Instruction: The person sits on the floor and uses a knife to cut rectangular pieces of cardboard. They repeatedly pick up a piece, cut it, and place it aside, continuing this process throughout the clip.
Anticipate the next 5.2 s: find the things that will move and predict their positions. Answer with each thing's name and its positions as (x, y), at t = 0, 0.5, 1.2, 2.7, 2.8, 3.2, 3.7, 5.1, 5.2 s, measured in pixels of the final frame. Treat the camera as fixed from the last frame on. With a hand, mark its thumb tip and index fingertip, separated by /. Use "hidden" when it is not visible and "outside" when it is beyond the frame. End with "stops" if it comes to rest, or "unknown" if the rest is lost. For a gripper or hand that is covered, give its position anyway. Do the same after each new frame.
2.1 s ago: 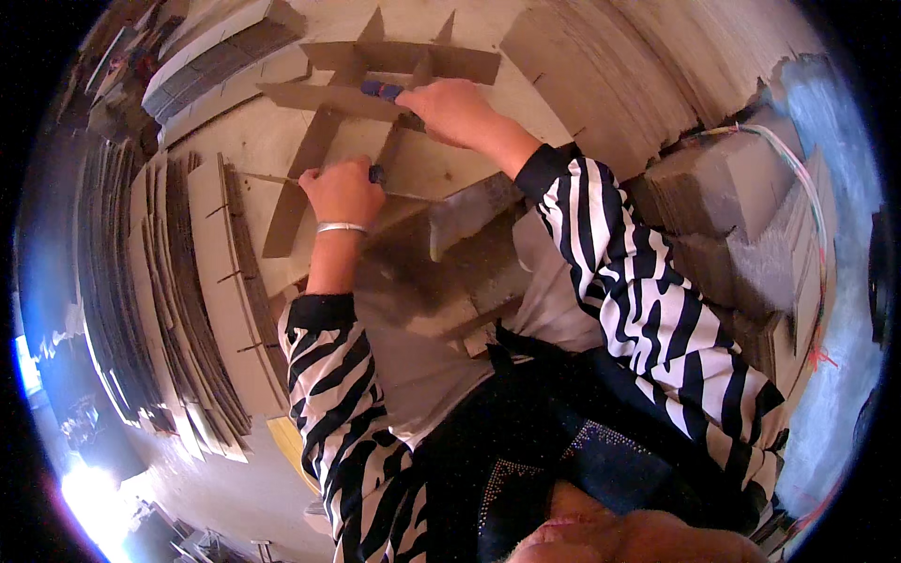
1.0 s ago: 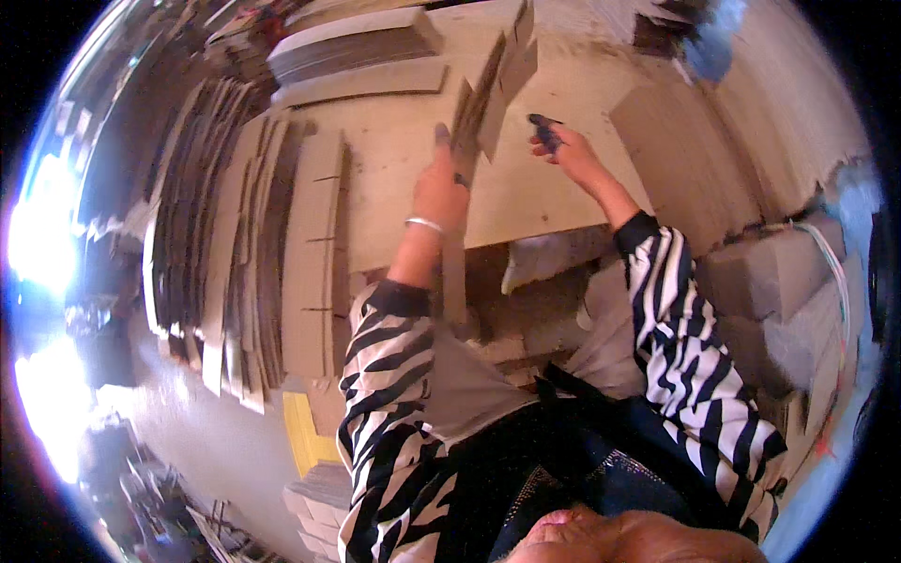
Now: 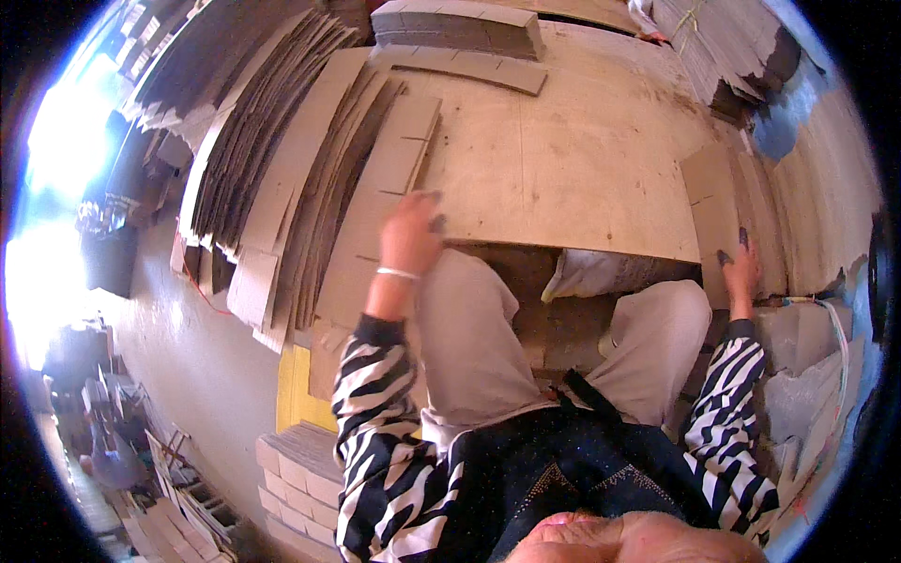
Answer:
short slotted cardboard strip: (711, 218) (615, 155) (602, 161) (591, 164) (585, 160) (575, 154) (571, 165) (643, 138) (643, 138)
long slotted cardboard strip: (380, 197) (380, 197) (403, 161) (582, 222) (581, 222) (573, 220) (571, 220) (558, 219) (558, 219)
long slotted cardboard strip: hidden hidden hidden (387, 210) (387, 210) (404, 192) (524, 188) (540, 191) (533, 188)
short slotted cardboard strip: hidden hidden hidden hidden hidden hidden (715, 230) (552, 166) (554, 167)
left hand: (439, 219)/(435, 199) (459, 183)/(451, 159) (411, 172)/(405, 165) (501, 179)/(482, 170) (479, 172)/(457, 165) (427, 177)/(420, 167) (505, 166)/(500, 167) (495, 187)/(491, 177) (494, 185)/(489, 178)
right hand: (730, 256)/(747, 240) (657, 191)/(651, 172) (630, 219)/(625, 209) (611, 208)/(600, 187) (612, 209)/(602, 190) (609, 207)/(598, 195) (602, 206)/(592, 198) (605, 198)/(602, 176) (609, 201)/(604, 178)

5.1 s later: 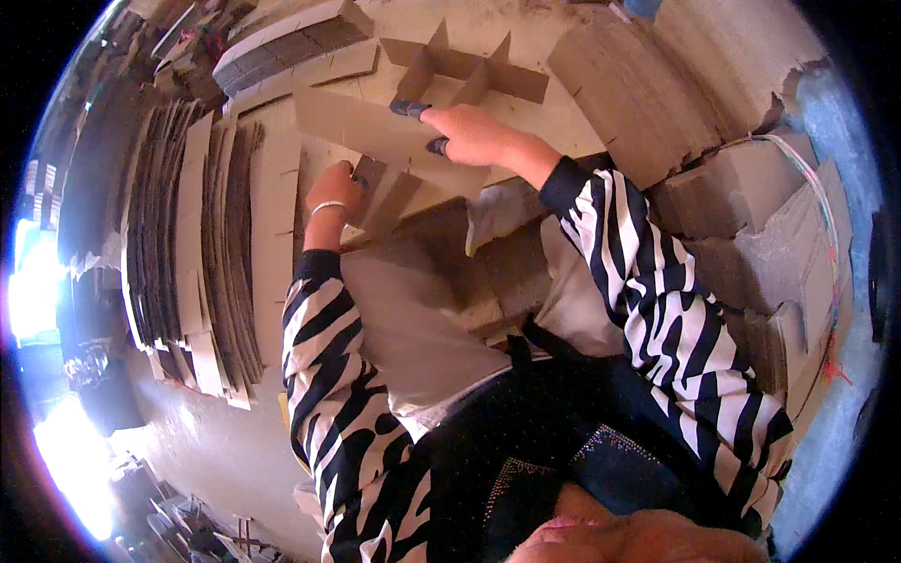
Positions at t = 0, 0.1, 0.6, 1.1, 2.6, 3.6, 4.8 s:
long slotted cardboard strip: (408, 183) (408, 183) (438, 123) (453, 131) (449, 138) (449, 138) (452, 124)
long slotted cardboard strip: (373, 169) (365, 170) (380, 118) (380, 118) (398, 110) (383, 115) (408, 88)
short slotted cardboard strip: (387, 137) (390, 136) (382, 147) (384, 150) (398, 162) (393, 177) (404, 185)
short slotted cardboard strip: hidden hidden hidden hidden (599, 109) (438, 85) (431, 112)
left hand: (355, 181)/(350, 173) (353, 180)/(348, 176) (377, 187)/(372, 173) (407, 203)/(407, 195) (349, 167)/(339, 153) (355, 155)/(350, 137) (388, 141)/(379, 123)
right hand: (446, 139)/(434, 120) (452, 139)/(438, 121) (439, 162)/(419, 154) (454, 180)/(439, 173) (462, 179)/(454, 166) (490, 99)/(483, 81) (485, 141)/(473, 131)

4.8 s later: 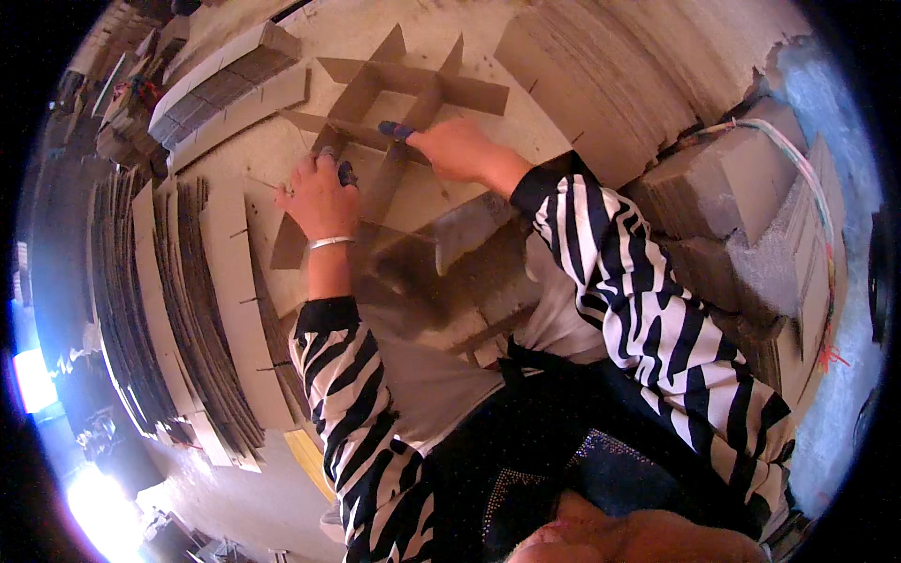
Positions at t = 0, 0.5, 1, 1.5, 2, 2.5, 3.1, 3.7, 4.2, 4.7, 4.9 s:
cardboard divider grid: (373, 148) (378, 152) (284, 222) (158, 328) stops
short slotted cardboard strip: hidden (539, 87) (544, 86) (475, 49) (361, 144) (300, 175) (311, 184) (314, 176) (313, 180) (338, 178) (337, 176)
long slotted cardboard strip: (237, 303) (237, 303) (237, 303) (237, 303) (241, 296) (264, 236) (331, 241) (348, 239) (350, 232) (376, 248) (382, 242)
left hand: (332, 179)/(319, 162) (392, 204)/(374, 170) (274, 221)/(251, 183) (192, 353)/(180, 338) (252, 273)/(242, 272) (271, 264)/(266, 259) (315, 248)/(313, 237) (356, 264)/(345, 252) (341, 224)/(346, 218) (359, 232)/(361, 228) (266, 258)/(254, 255)
right hand: (436, 159)/(422, 150) (438, 138)/(434, 132) (593, 128)/(602, 98) (545, 105)/(540, 78) (436, 158)/(420, 148) (399, 182)/(382, 177) (399, 194)/(380, 187) (400, 188)/(375, 182) (399, 187)/(378, 179) (411, 180)/(392, 170) (415, 181)/(396, 171)

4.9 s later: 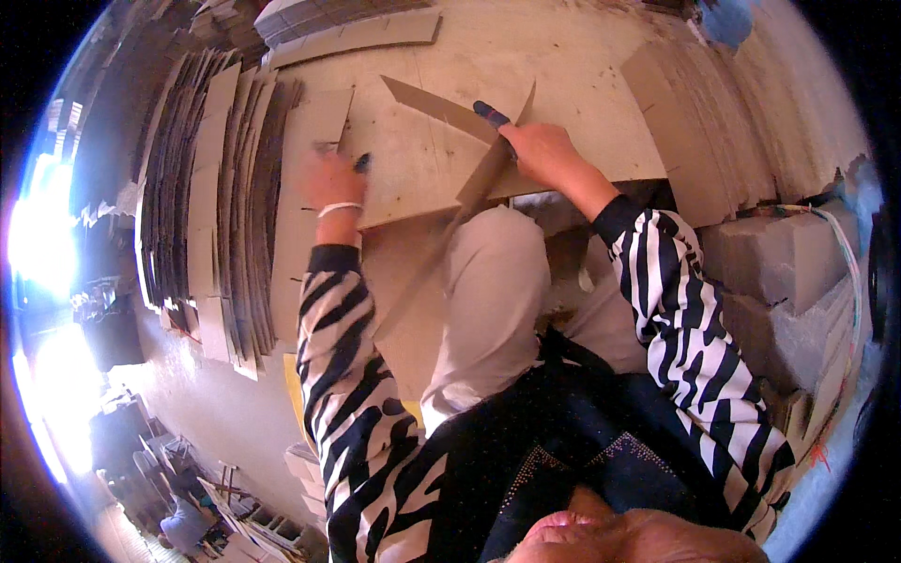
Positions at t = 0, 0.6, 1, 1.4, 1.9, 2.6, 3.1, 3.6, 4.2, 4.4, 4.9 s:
short slotted cardboard strip: (453, 115) (415, 118) (455, 109) (445, 105) (446, 97) (550, 57) stops
long slotted cardboard strip: (476, 190) (468, 187) (486, 176) (483, 162) (475, 160) (472, 165) (472, 165) (472, 165) (511, 125) (525, 119) (508, 129)
long slotted cardboard strip: (303, 211) (309, 168) (405, 160) (405, 141) (404, 135) (461, 112) (431, 140) (432, 119) (447, 96) (447, 96) (453, 81)
short slotted cardboard strip: hidden hidden hidden hidden (660, 132) (677, 124) (453, 84) (455, 124) (441, 128) (460, 138) (448, 154)
left hand: (346, 172)/(335, 166) (324, 175)/(320, 167) (397, 149)/(397, 142) (382, 140)/(385, 132) (381, 137)/(381, 130) (396, 186)/(378, 167) (409, 153)/(408, 139) (399, 142)/(394, 131) (456, 181)/(455, 170) (452, 186)/(452, 176) (402, 124)/(397, 111)
right hand: (518, 151)/(503, 135) (494, 152)/(478, 144) (512, 144)/(499, 135) (513, 137)/(498, 128) (520, 127)/(504, 119) (709, 173)/(716, 153) (507, 113)/(509, 91) (511, 133)/(491, 117) (511, 163)/(492, 150) (536, 160)/(521, 128) (683, 131)/(679, 105)

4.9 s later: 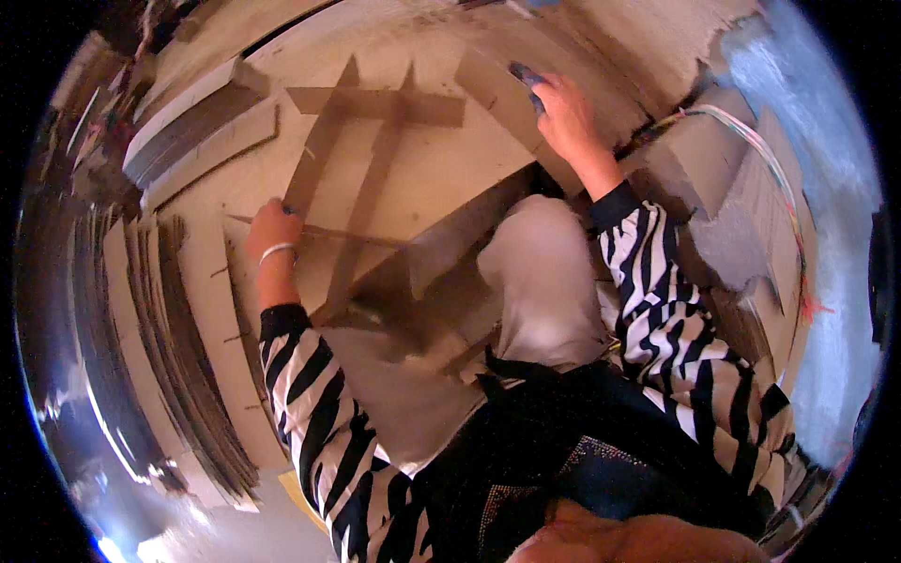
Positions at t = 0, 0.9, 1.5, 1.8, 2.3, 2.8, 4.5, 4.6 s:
short slotted cardboard strip: (510, 110) (348, 157) hidden hidden hidden hidden hidden hidden
cardboard divider grid: hidden (342, 178) (360, 187) (189, 279) (135, 352) (134, 362) stops
short slotted cardboard strip: hidden hidden (514, 108) (513, 106) (461, 68) (355, 163) (273, 238) (278, 230)
long slotted cardboard strip: (218, 331) (218, 331) (218, 331) (218, 331) (218, 331) (222, 332) (341, 280) (345, 274)
left hand: (281, 222)/(272, 211) (292, 212)/(289, 203) (369, 215)/(352, 176) (214, 260)/(195, 221) (178, 387)/(161, 366) (237, 297)/(227, 295) (262, 280)/(257, 268) (270, 271)/(266, 260)
right hand: (535, 110)/(523, 88) (405, 170)/(390, 161) (412, 146)/(403, 142) (561, 139)/(561, 110) (533, 106)/(529, 93) (432, 175)/(418, 167) (372, 219)/(353, 220) (373, 217)/(354, 217)

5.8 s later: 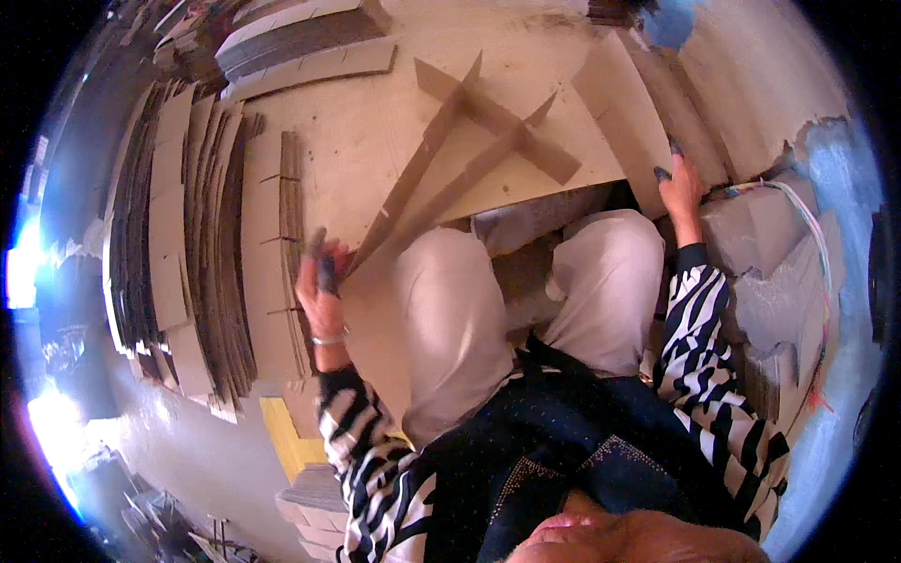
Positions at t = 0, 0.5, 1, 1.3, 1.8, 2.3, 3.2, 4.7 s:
long slotted cardboard strip: (458, 187) (458, 187) (458, 187) (458, 187) (457, 159) (452, 169) (464, 184) (464, 184)
long slotted cardboard strip: (412, 172) (408, 143) (391, 166) (396, 156) (427, 134) (427, 134) (400, 155) (440, 116)
short slotted cardboard strip: (626, 124) (446, 85) (409, 124) (435, 130) (415, 145) (407, 153) (412, 170) (433, 180)
short slotted cardboard strip: hidden (464, 28) (490, 100) (490, 100) (490, 100) (490, 100) (490, 100) (499, 97)
left hand: (328, 250)/(321, 230) (366, 183)/(365, 168) (363, 194)/(361, 174) (364, 176)/(362, 171) (408, 191)/(394, 173) (408, 202)/(410, 192) (364, 183)/(361, 177) (399, 145)/(396, 141)
right hand: (660, 171)/(669, 152) (530, 95)/(543, 92) (485, 150)/(490, 138) (501, 155)/(491, 144) (480, 175)/(469, 163) (494, 201)/(478, 187) (504, 214)/(490, 201) (531, 141)/(521, 125)

